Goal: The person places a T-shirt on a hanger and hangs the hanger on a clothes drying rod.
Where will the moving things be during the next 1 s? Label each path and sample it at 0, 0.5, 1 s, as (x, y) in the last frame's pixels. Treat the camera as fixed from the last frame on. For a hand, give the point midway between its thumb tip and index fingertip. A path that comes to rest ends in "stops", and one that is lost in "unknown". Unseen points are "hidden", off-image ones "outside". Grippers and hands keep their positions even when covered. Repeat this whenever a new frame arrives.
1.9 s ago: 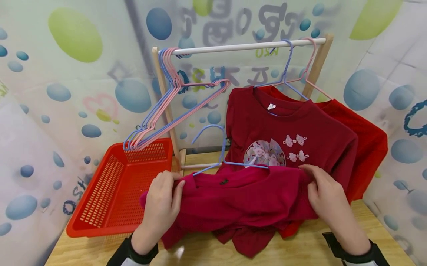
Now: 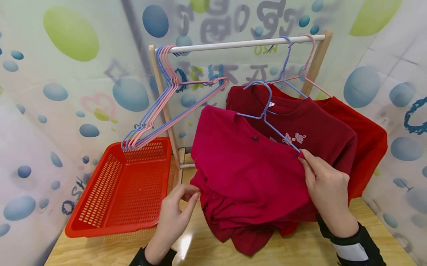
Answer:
magenta T-shirt: (248, 171) (253, 155) (258, 140)
blue clothes hanger: (264, 114) (275, 89) (280, 71)
right hand: (306, 156) (311, 134) (311, 112)

